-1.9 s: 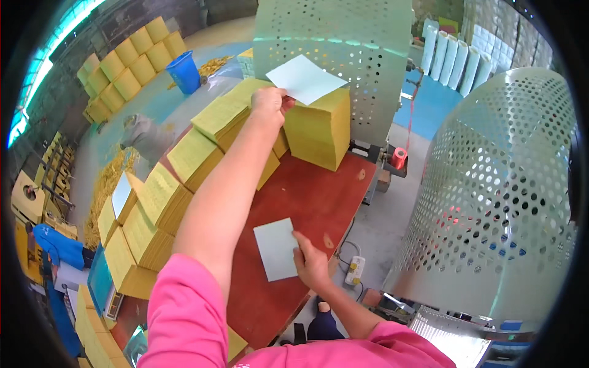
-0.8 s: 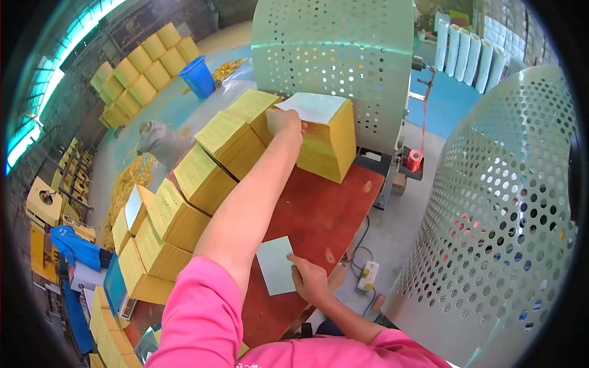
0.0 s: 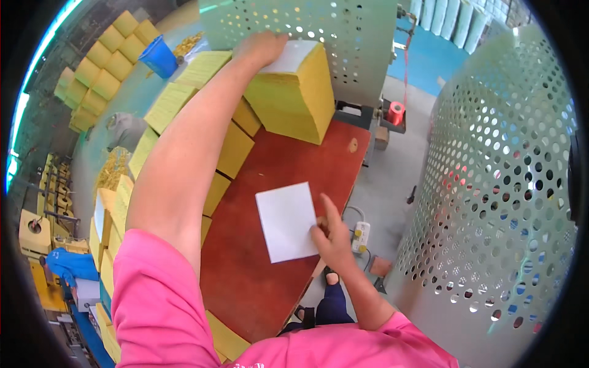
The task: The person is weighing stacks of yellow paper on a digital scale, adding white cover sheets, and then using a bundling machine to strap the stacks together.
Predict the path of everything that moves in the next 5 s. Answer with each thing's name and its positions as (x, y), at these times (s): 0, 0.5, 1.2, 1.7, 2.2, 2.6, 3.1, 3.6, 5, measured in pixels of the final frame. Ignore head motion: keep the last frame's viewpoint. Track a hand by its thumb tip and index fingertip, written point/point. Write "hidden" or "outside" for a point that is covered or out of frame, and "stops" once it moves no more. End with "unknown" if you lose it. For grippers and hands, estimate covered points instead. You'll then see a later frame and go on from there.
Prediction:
stack of yellow paper: (294, 97) (297, 102) (296, 186) (267, 321) (256, 314) (399, 325) (446, 319) (447, 317) (434, 321)
white cover sheet: (290, 56) (301, 66) (294, 169) (245, 353) (223, 320) (369, 344) (434, 325) (424, 337) (410, 342)
white cover sheet: (288, 222) (324, 194) (319, 266) (323, 318) (303, 332) (428, 366) (478, 342) (482, 335) (470, 328)
left hand: (283, 36)/(270, 42) (297, 54)/(296, 59) (302, 149)/(306, 127) (254, 350)/(269, 330) (215, 339)/(200, 298) (378, 356)/(386, 329) (437, 331)/(441, 317) (440, 324)/(438, 308) (425, 323)/(425, 317)
right hand: (315, 230)/(322, 200) (345, 202)/(341, 195) (344, 270)/(342, 267) (328, 313)/(317, 302) (315, 332)/(311, 326) (440, 365)/(440, 355) (484, 339)/(482, 333) (486, 336)/(483, 326) (475, 323)/(476, 316)

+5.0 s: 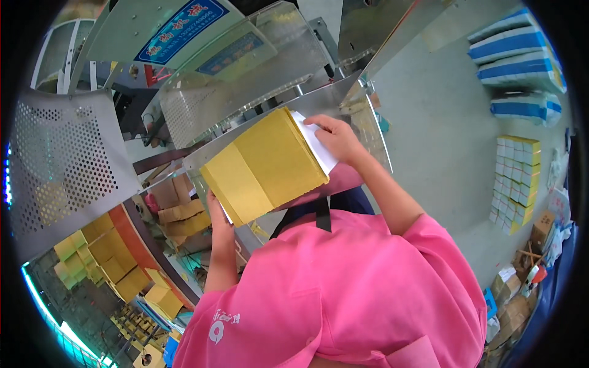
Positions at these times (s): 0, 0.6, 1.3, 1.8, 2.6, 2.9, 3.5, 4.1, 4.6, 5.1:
stack of yellow paper: (264, 167) (264, 166) (268, 165) (275, 165) (269, 167) (270, 165) (279, 128) (278, 125) (272, 129) (303, 117)
white cover sheet: (316, 144) (306, 129) hidden hidden hidden hidden hidden hidden hidden hidden
left hand: (222, 184)/(223, 177) (223, 183)/(224, 176) (214, 186)/(231, 173) (224, 185)/(235, 171) (219, 186)/(233, 171) (227, 179)/(241, 170) (255, 171)/(252, 157) (247, 159)/(249, 141) (255, 154)/(255, 135) (245, 152)/(249, 134)
right hand: (319, 133)/(308, 123) (313, 137)/(307, 126) (313, 126)/(304, 122) (321, 121)/(313, 124) (313, 129)/(306, 119) (310, 131)/(301, 123) (333, 117)/(325, 102) (298, 147)/(282, 96) (275, 137)/(259, 88) (377, 134)/(379, 114)

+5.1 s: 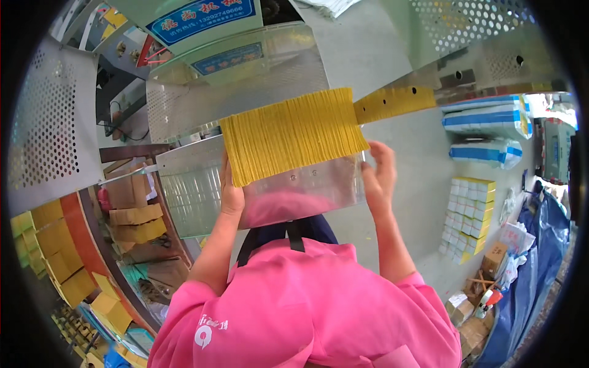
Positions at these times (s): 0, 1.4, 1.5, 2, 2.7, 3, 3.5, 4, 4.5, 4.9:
stack of yellow paper: (294, 135) (274, 168) (273, 162) (268, 120) (270, 112) (272, 112) (275, 109) (269, 115) (268, 168) (275, 167)
left hand: (230, 160)/(234, 143) (226, 189)/(235, 173) (228, 181)/(236, 165) (219, 131)/(223, 114) (227, 121)/(225, 106) (230, 118)/(232, 110) (236, 115)/(241, 111) (228, 128)/(232, 124) (201, 176)/(209, 172) (214, 166)/(233, 163)
right hand: (366, 161)/(371, 143) (328, 145)/(318, 127) (324, 140)/(314, 122) (326, 109)/(316, 95) (320, 98)/(313, 81) (323, 98)/(313, 82) (323, 95)/(307, 93) (313, 101)/(302, 96) (333, 148)/(329, 146) (330, 152)/(321, 151)

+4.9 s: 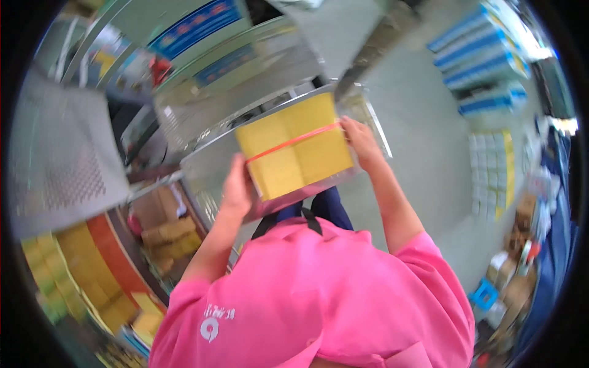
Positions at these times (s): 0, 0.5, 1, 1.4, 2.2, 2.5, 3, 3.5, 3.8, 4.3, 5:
stack of yellow paper: (294, 145) (326, 196) (440, 246) (483, 243) (505, 228) (504, 224) (502, 211) (505, 212) (505, 212) hidden hidden
white cover sheet: hidden (360, 175) hidden hidden hidden (504, 219) (501, 204) hidden hidden hidden hidden
left hand: (237, 155)/(255, 150) (289, 173)/(298, 170) (450, 215)/(443, 217) (495, 218)/(488, 221) (502, 207)/(500, 215) (496, 212)/(495, 216) (493, 209)/(492, 209) (489, 215)/(481, 214) (468, 232)/(462, 231) (445, 247)/(438, 244) (408, 280)/(405, 278)
right hand: (342, 120)/(333, 124) (366, 177)/(361, 167) (444, 251)/(441, 242) (478, 254)/(475, 247) (506, 231)/(503, 228) (506, 220)/(503, 219) (502, 202)/(499, 200) (508, 208)/(507, 206) (481, 244)/(479, 244) (464, 208)/(463, 205) (384, 184)/(379, 183)

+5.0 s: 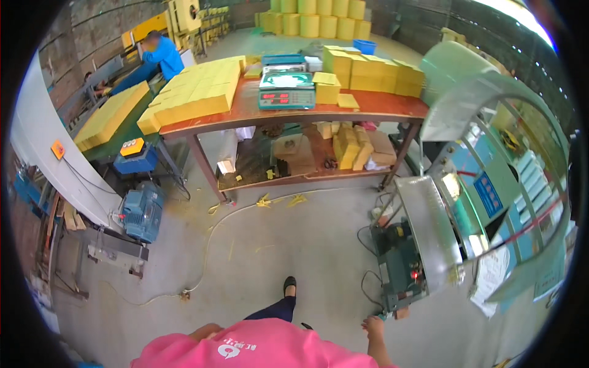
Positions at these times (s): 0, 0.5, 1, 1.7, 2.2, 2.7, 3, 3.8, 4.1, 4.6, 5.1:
white cover sheet: hidden (288, 78) (285, 79) (283, 76) (283, 77) (284, 77) (284, 81) (284, 83) (282, 84) (281, 52) (354, 58)
white cover sheet: hidden hidden hidden (285, 84) (285, 83) (287, 83) (287, 83) (289, 84) (288, 83) (307, 60) (380, 105)
left hand: (225, 331)/(224, 329) (284, 133)/(282, 132) (293, 94)/(285, 85) (282, 81)/(282, 87) (286, 78)/(283, 85) (282, 80)/(282, 81) (285, 83)/(282, 81) (283, 85)/(281, 83) (281, 86)/(280, 83) (272, 52)/(266, 44) (348, 54)/(348, 53)
right hand: (364, 322)/(363, 319) (353, 254)/(350, 255) (350, 152)/(346, 154) (290, 82)/(287, 83) (289, 84)/(286, 83) (290, 83)/(286, 83) (290, 84)/(287, 83) (293, 85)/(292, 81) (290, 82)/(292, 84) (320, 68)/(321, 66) (389, 107)/(389, 107)

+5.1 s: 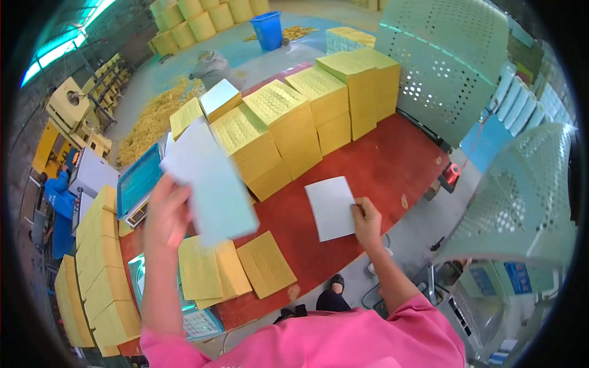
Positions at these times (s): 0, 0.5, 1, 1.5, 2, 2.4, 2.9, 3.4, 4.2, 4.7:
stack of yellow paper: (324, 109) (324, 109) (324, 109) (324, 109) (324, 109) (317, 118) (341, 146) (375, 242) (410, 311) (435, 347)
white cover sheet: (210, 182) (302, 78) (301, 85) (302, 85) (301, 86) (305, 90) (332, 117) (378, 229) (392, 290) (430, 328)
white cover sheet: (331, 209) (338, 207) (334, 209) (335, 210) (335, 211) (335, 206) (365, 211) (365, 258) (430, 353) outside
left hand: (189, 182)/(191, 161) (285, 76)/(272, 60) (283, 83)/(276, 61) (280, 84)/(280, 74) (288, 57)/(284, 55) (299, 76)/(293, 78) (332, 99)/(323, 102) (377, 204)/(384, 171) (376, 313)/(381, 297) (419, 342)/(422, 335)
right hand: (352, 207)/(352, 205) (359, 204)/(359, 202) (355, 206)/(356, 203) (355, 206)/(356, 203) (355, 207)/(357, 205) (355, 205)/(356, 203) (381, 210)/(380, 207) (373, 261)/(369, 258) (441, 358)/(440, 357) outside/(459, 367)

